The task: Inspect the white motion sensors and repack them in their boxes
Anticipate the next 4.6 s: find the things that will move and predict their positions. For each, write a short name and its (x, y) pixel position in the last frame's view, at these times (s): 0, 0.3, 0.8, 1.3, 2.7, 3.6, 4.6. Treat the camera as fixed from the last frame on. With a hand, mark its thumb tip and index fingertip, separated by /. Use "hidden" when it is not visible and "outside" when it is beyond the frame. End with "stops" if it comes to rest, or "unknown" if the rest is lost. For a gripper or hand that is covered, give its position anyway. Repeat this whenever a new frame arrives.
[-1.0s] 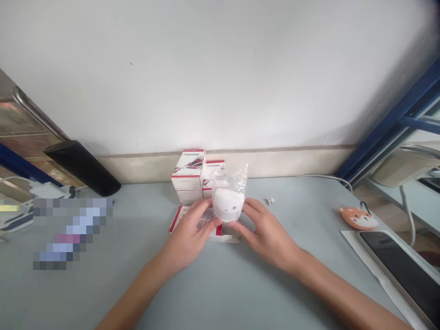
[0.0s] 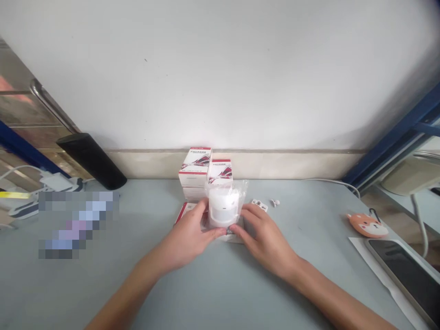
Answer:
white motion sensor in clear bag: (223, 205) (224, 205) (220, 209) (225, 209) (233, 208) (249, 207) (250, 202)
red and white sensor box: (206, 223) (206, 223) (206, 223) (206, 223) (206, 223) (213, 224) (218, 224)
left hand: (227, 229)/(222, 206) (229, 222)/(224, 201) (217, 208)/(222, 197) (226, 220)/(204, 180) (218, 227)/(230, 226) (223, 241)/(227, 211) (232, 230)/(234, 204)
right hand: (234, 227)/(229, 217) (232, 231)/(229, 225) (260, 205)/(257, 214) (254, 209)/(259, 212) (258, 206)/(260, 214) (241, 229)/(245, 197) (245, 231)/(252, 206)

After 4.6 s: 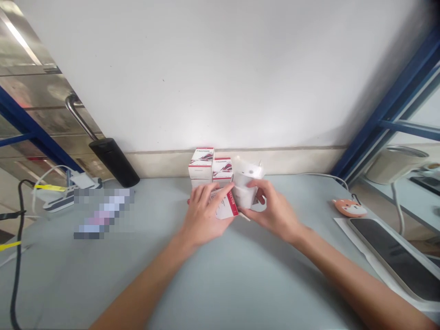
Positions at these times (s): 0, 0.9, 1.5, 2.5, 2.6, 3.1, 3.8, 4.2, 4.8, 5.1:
white motion sensor in clear bag: (246, 185) (245, 184) (238, 183) (236, 198) (236, 200) hidden hidden hidden hidden hidden
red and white sensor box: (221, 204) (234, 215) (233, 216) (233, 217) (234, 218) (233, 212) (229, 219) (230, 213) (231, 200) (238, 209)
small white mounting bracket: hidden hidden hidden hidden hidden (262, 196) (227, 196) (230, 191) (237, 194) (241, 196)
left hand: (233, 209)/(233, 185) (244, 223)/(235, 195) (243, 221)/(226, 187) (246, 223)/(233, 199) (246, 225)/(234, 195) (236, 209)/(229, 198) (220, 207)/(221, 204) (220, 206)/(226, 192) (232, 204)/(219, 179) (234, 215)/(231, 191)
right hand: (243, 208)/(248, 188) (247, 209)/(252, 188) (252, 205)/(246, 195) (256, 206)/(242, 205) (260, 204)/(245, 206) (259, 198)/(258, 195) (243, 197)/(237, 203) (246, 186)/(229, 187) (267, 179)/(265, 173) (250, 194)/(251, 192)

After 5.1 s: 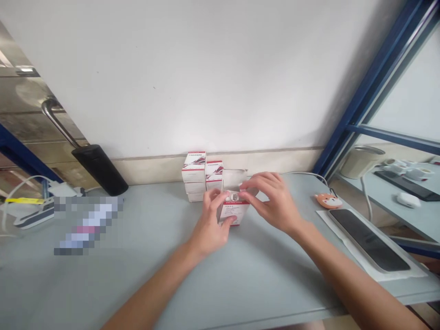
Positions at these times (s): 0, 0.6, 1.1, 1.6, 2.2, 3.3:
red and white sensor box: (232, 208) (229, 208) (227, 208) (230, 207) (227, 204) (219, 165)
left hand: (229, 215)/(225, 193) (228, 212)/(233, 193) (224, 207)/(227, 190) (225, 206)/(225, 194) (217, 199)/(215, 189) (196, 182)/(194, 171)
right hand: (243, 193)/(243, 192) (242, 196)/(241, 198) (240, 198)/(234, 190) (239, 200)/(242, 187) (232, 216)/(231, 190) (219, 185)/(229, 160)

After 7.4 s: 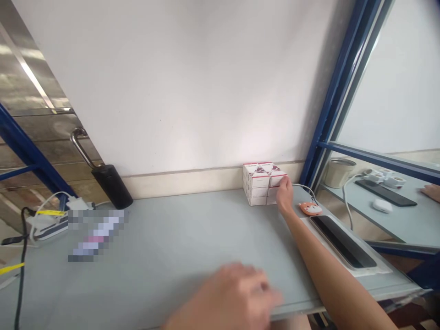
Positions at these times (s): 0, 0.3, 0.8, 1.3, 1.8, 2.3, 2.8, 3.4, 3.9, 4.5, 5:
red and white sensor box: (256, 174) (256, 174) (240, 176) (220, 196) (219, 207) (223, 208) (228, 219) (220, 211) (217, 208) stops
right hand: (286, 177)/(278, 180) (284, 177)/(275, 180) (283, 176)/(286, 168) (230, 194)/(232, 182) (220, 216)/(216, 199) (223, 214)/(220, 204) (226, 198)/(226, 203) (233, 204)/(225, 197) (235, 202)/(221, 202) (233, 199)/(225, 199) (235, 200)/(227, 199)

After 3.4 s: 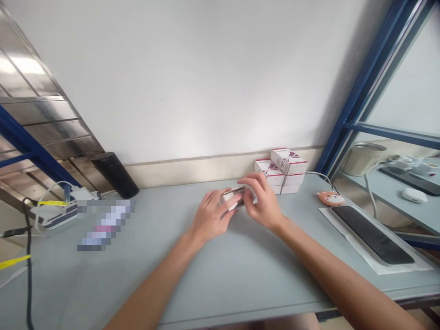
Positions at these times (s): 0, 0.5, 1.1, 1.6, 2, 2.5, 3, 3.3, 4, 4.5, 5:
red and white sensor box: (233, 200) (229, 196) (230, 195) (231, 195) (231, 195) (222, 192) (214, 188) (213, 198) (206, 198) (199, 202) (194, 203)
white motion sensor: hidden (231, 193) (233, 191) (235, 191) (236, 191) (237, 187) (259, 179) (255, 180) (251, 185) (246, 188) (235, 200)
clear plastic bag: hidden hidden hidden hidden hidden (241, 188) (259, 180) (255, 181) (249, 188) (245, 191) (232, 200)
left hand: (232, 207)/(240, 197) (231, 205)/(231, 198) (230, 203)/(232, 197) (230, 202)/(234, 195) (231, 201)/(236, 195) (226, 198)/(230, 188) (210, 187)/(199, 178) (204, 183)/(196, 177) (199, 200)/(207, 186) (195, 188)/(200, 188) (242, 216)/(238, 196)
right hand: (247, 192)/(238, 184) (248, 190)/(233, 191) (245, 187)/(237, 187) (248, 188)/(239, 187) (246, 189)/(242, 190) (254, 181)/(250, 183) (277, 166)/(276, 169) (273, 167)/(274, 171) (266, 172)/(269, 174) (261, 174)/(263, 177) (244, 182)/(247, 187)

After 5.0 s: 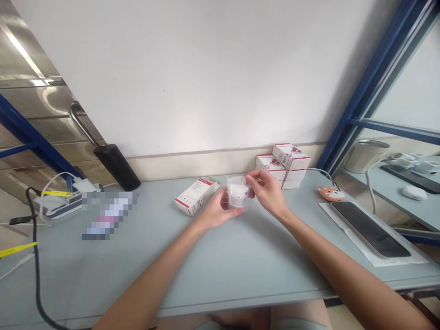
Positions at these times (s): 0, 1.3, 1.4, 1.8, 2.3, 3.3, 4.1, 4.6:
white motion sensor: (237, 193) (232, 195) (233, 197) (235, 198) (239, 202) (245, 218) (241, 216) (239, 215)
clear plastic bag: (237, 191) (251, 185) stops
left hand: (243, 209)/(240, 190) (227, 193)/(234, 183) (227, 195)/(234, 184) (228, 197)/(234, 184) (233, 191)/(244, 194) (242, 209)/(254, 208) (238, 203)/(249, 222) (231, 205)/(245, 215)
right hand: (247, 175)/(250, 181) (246, 177)/(242, 183) (246, 176)/(241, 182) (245, 177)/(242, 182) (274, 156)/(269, 162) (327, 142)/(326, 149) (325, 143)/(325, 155) (319, 146)/(325, 159)

